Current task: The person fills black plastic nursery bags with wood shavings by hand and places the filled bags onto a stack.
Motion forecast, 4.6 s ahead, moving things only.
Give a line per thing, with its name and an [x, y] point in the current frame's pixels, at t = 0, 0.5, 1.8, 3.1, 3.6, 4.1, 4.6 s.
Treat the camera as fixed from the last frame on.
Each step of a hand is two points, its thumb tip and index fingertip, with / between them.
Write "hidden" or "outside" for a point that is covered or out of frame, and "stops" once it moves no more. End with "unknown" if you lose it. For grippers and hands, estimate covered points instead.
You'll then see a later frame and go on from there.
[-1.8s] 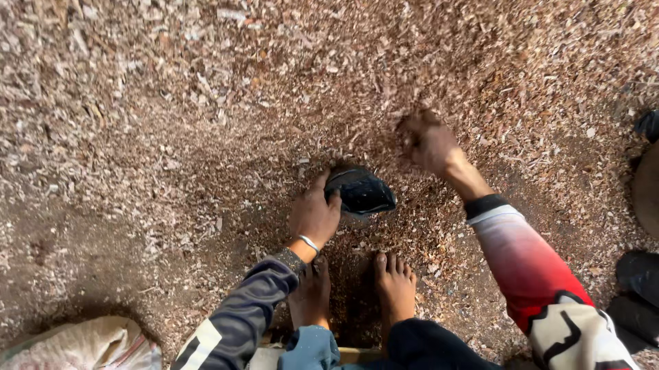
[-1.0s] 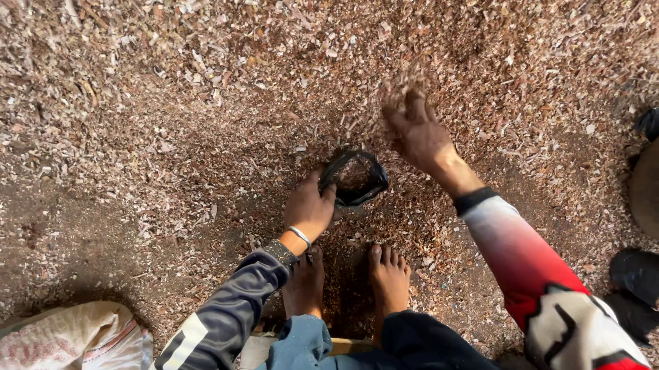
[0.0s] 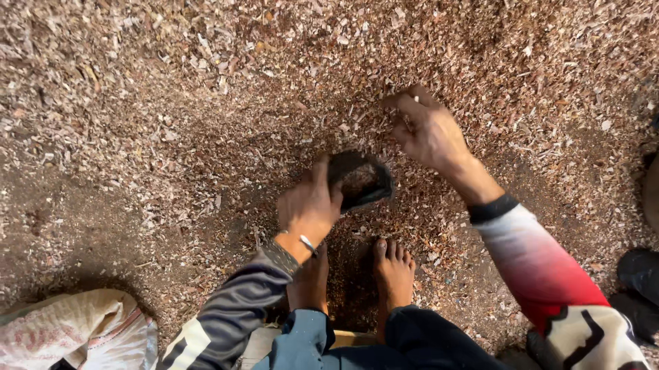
black plastic nursery bag: [359, 181] [352, 180] [257, 188] [364, 182] [356, 182] [367, 180] [359, 176]
left hand: [334, 187]/[323, 160] [364, 215]/[363, 212] [288, 214]/[279, 217] [341, 186]/[336, 172] [356, 215]/[355, 210] [366, 189]/[345, 166] [339, 184]/[317, 172]
right hand: [396, 121]/[383, 111] [387, 172]/[373, 164] [313, 254]/[289, 246] [419, 147]/[416, 134] [420, 157]/[416, 141] [365, 179]/[383, 162] [408, 152]/[404, 140]

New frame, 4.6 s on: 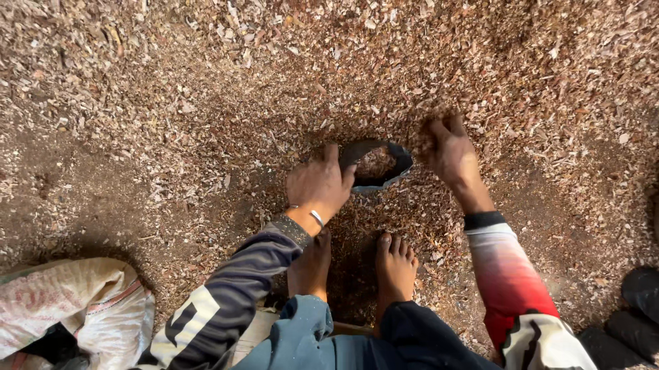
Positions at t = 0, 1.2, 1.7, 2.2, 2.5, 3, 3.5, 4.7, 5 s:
left hand: [355, 171]/[333, 158] [367, 210]/[366, 208] [366, 215]/[369, 210] [369, 218]/[374, 213] [371, 204]/[372, 192] [348, 172]/[332, 178] [347, 175]/[330, 166] [377, 213]/[386, 207] [377, 216]/[396, 202]
right hand: [426, 148]/[422, 135] [416, 169]/[412, 160] [447, 189]/[448, 165] [439, 135]/[443, 99] [430, 153]/[419, 138] [386, 179]/[399, 167] [362, 213]/[365, 196] [423, 188]/[418, 173] [406, 141]/[407, 108]

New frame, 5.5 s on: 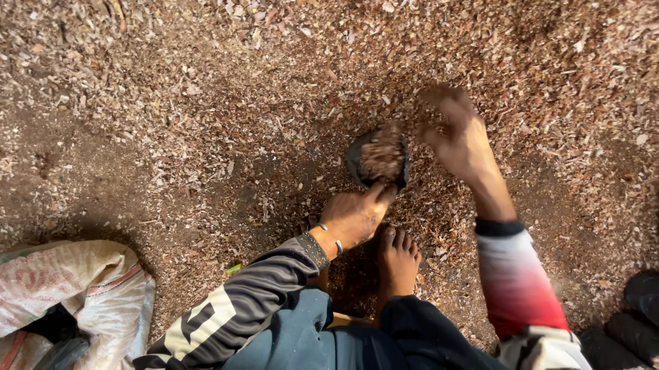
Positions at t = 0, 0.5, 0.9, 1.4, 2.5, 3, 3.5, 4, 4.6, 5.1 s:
left hand: [381, 198]/[394, 190] [373, 158]/[359, 137] [367, 167]/[344, 180] [352, 159]/[339, 139] [366, 148]/[361, 132] [356, 161]/[351, 154] [358, 154]/[357, 143] [362, 154]/[352, 124] [380, 189]/[371, 190] [374, 189]/[369, 195]
right hand: [420, 131]/[417, 103] [412, 154]/[405, 126] [400, 165]/[404, 158] [419, 198]/[415, 190] [415, 147]/[402, 131] [436, 163]/[435, 149] [407, 159]/[403, 154] [402, 143]/[402, 129] [457, 128]/[452, 120] [396, 196]/[395, 181]

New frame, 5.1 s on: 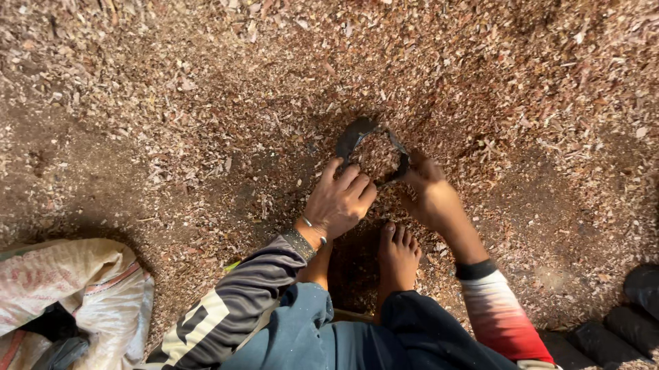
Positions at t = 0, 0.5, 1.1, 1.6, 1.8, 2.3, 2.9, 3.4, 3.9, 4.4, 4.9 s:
left hand: [374, 185]/[369, 192] [376, 193]/[372, 193] [355, 158]/[348, 140] [352, 168]/[340, 160] [354, 160]/[336, 148] [356, 146]/[351, 134] [360, 129]/[358, 127] [366, 139]/[361, 129] [360, 138]/[356, 128] [364, 144]/[357, 130] [349, 165]/[338, 170]
right hand: [395, 192]/[395, 177] [424, 153]/[422, 132] [401, 165]/[400, 163] [436, 138]/[442, 126] [465, 170]/[473, 144] [428, 129]/[432, 96] [417, 97]/[414, 55] [414, 122]/[395, 103] [411, 150]/[392, 130] [413, 135]/[405, 126] [400, 164]/[396, 153]

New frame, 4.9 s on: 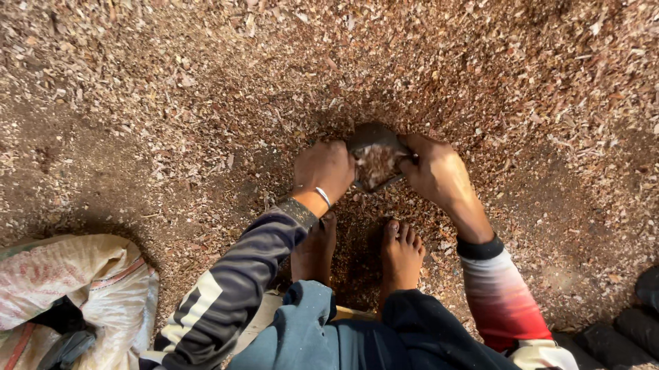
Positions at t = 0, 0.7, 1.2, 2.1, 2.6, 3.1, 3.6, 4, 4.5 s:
left hand: [352, 163]/[341, 168] [365, 153]/[335, 142] [353, 167]/[334, 154] [363, 202]/[369, 195] [360, 201]/[368, 192] [358, 202]/[368, 189] [366, 206]/[383, 180] [365, 163]/[337, 141] [373, 174]/[360, 155]
right hand: [404, 163]/[400, 150] [410, 147]/[403, 119] [416, 132]/[392, 110] [412, 155]/[400, 137] [407, 149]/[402, 143] [429, 218]/[432, 204] [412, 173]/[408, 160] [403, 162]/[416, 139] [418, 119]/[399, 98]

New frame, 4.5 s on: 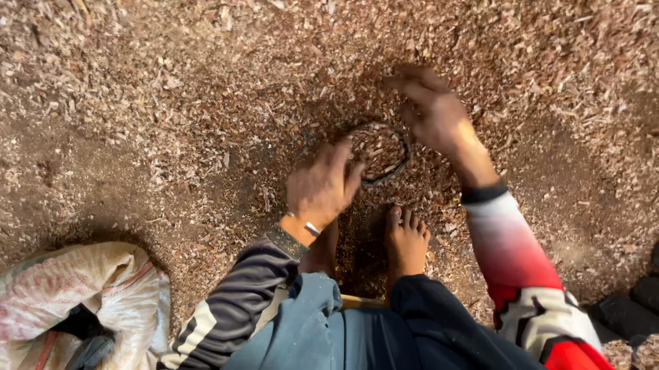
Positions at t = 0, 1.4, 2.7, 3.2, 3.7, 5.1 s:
black plastic nursery bag: [375, 153] [385, 153] [369, 164] [369, 169] [361, 165] [356, 161]
left hand: [364, 164]/[350, 146] [378, 198]/[383, 174] [343, 167]/[335, 153] [339, 158]/[346, 149] [352, 143]/[366, 129] [369, 204]/[372, 191]
right hand: [408, 103]/[386, 84] [396, 128]/[360, 120] [430, 165]/[437, 135] [410, 214]/[404, 194] [445, 101]/[447, 83] [383, 136]/[360, 122]

